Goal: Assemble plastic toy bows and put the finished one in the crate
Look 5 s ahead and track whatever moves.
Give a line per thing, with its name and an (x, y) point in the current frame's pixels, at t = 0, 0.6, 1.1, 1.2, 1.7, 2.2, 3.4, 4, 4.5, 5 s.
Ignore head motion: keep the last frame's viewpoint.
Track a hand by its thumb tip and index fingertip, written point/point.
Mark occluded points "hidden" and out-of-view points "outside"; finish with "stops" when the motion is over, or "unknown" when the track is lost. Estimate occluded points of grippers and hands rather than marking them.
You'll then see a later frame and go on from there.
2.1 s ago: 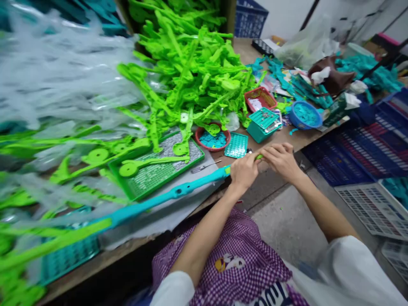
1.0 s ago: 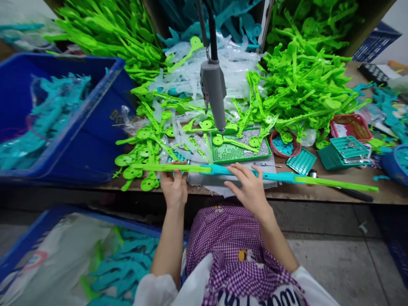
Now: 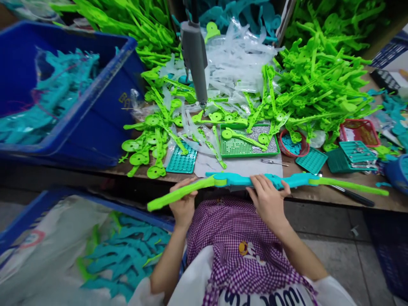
teal toy bow with green limbs: (265, 180) (271, 173) (274, 169) (273, 167) (278, 181) (282, 177) (285, 173) (288, 179) stops
small mallet with black handle: (344, 190) (344, 190) (344, 190) (344, 190) (344, 190) (344, 190) (357, 214) (268, 198) (270, 198) (263, 195)
left hand: (197, 189)/(188, 183) (208, 169)/(197, 164) (195, 173)/(187, 169) (193, 175)/(186, 169) (200, 202)/(195, 180) (208, 195)/(208, 184) (219, 190)/(212, 185) (223, 194)/(221, 199) (223, 190)/(221, 195) (216, 194)/(216, 200)
right hand: (248, 186)/(246, 178) (232, 180)/(231, 172) (217, 187)/(221, 174) (218, 185)/(224, 173) (232, 180)/(232, 173) (235, 183)/(239, 167) (342, 200)/(341, 201) (260, 191)/(257, 190) (263, 193)/(261, 193) (254, 190)/(253, 190)

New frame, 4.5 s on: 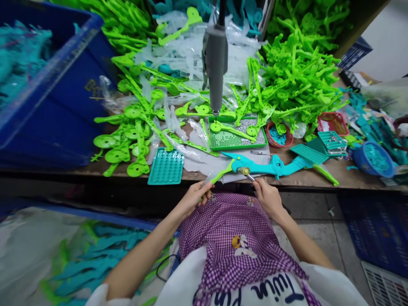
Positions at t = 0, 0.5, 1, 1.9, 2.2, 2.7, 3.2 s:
teal toy bow with green limbs: (276, 166) (277, 167) (277, 167) (276, 163) (279, 156) stops
small mallet with black handle: (260, 186) (253, 184) (249, 185) (283, 197) (296, 196) (319, 171) (333, 168)
left hand: (215, 182)/(213, 188) (208, 186)/(207, 193) (208, 184)/(208, 189) (188, 169)/(196, 167) (177, 149)/(189, 147) (174, 148)/(186, 144) (180, 154)/(183, 150)
right hand: (254, 183)/(251, 183) (245, 180)/(244, 181) (240, 180)/(239, 181) (273, 191)/(270, 193) (278, 189)/(276, 190) (292, 172)/(292, 165) (347, 152)/(342, 157)

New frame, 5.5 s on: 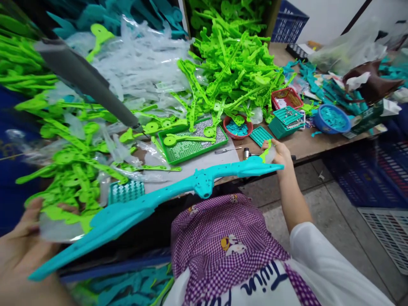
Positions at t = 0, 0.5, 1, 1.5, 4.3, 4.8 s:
teal toy bow with green limbs: (203, 182) (208, 174) (208, 168) (206, 163) outside outside
right hand: (267, 138)/(268, 140) (272, 142)/(272, 141) (273, 146)/(275, 144) (256, 176)/(252, 171) (117, 294)/(126, 284) (170, 254)/(180, 240)

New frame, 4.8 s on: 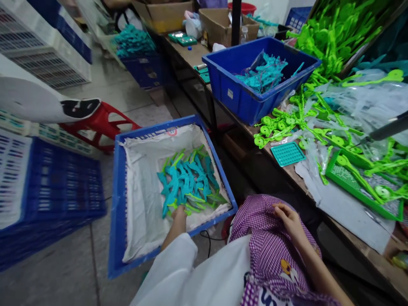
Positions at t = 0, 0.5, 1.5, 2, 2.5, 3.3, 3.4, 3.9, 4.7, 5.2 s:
teal toy bow with green limbs: (173, 179) (179, 185) hidden hidden hidden hidden hidden hidden hidden hidden
teal bow body half with red wires: hidden hidden hidden hidden (311, 156) (373, 189) (371, 185) (347, 166) (400, 182) (390, 177)
right hand: (275, 207)/(272, 206) (291, 212)/(285, 210) (326, 215)/(314, 212) (335, 199)/(323, 195) (314, 191)/(320, 176) (404, 219)/(361, 212) (395, 213)/(359, 211) outside outside outside

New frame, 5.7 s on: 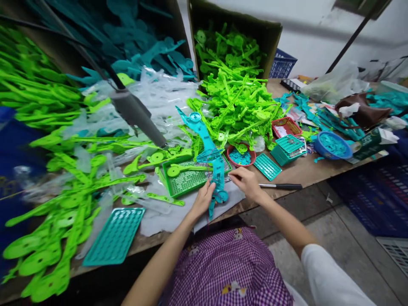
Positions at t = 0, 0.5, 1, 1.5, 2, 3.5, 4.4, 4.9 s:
teal bow body half with red wires: (211, 152) (210, 154) (213, 154) (211, 155) (210, 155) (210, 156) (224, 176) (201, 202)
left hand: (217, 182)/(218, 183) (215, 183)/(217, 184) (215, 184)/(219, 182) (216, 183)/(218, 185) (218, 182)/(215, 185) (216, 184)/(217, 184) (196, 224)/(204, 224) (200, 192)/(205, 186)
right hand: (233, 174)/(229, 174) (222, 169)/(224, 171) (225, 176)/(223, 173) (221, 182)/(215, 177) (295, 142)/(293, 142) (220, 180)/(219, 181) (247, 197)/(241, 187) (245, 186)/(240, 180)

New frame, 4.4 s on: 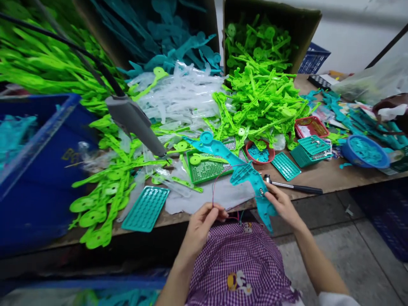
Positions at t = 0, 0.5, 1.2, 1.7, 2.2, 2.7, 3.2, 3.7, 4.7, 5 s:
teal bow body half with red wires: (242, 170) (219, 191) (221, 191) (218, 194) (217, 194) (217, 194) (217, 194) (218, 194) stops
left hand: (215, 210)/(221, 211) (219, 182)/(224, 177) (210, 194)/(212, 190) (197, 217)/(198, 214) (151, 215)/(156, 220) (233, 224)/(237, 232) (246, 228)/(247, 214) (209, 199)/(206, 199) (213, 192)/(215, 197) (213, 193)/(217, 196)
right hand: (263, 193)/(257, 182) (261, 182)/(256, 176) (241, 211)/(240, 210) (235, 193)/(236, 197) (266, 174)/(268, 176) (231, 230)/(216, 219) (293, 170)/(282, 172) (232, 188)/(229, 189) (225, 197)/(228, 197) (231, 198)/(230, 198)

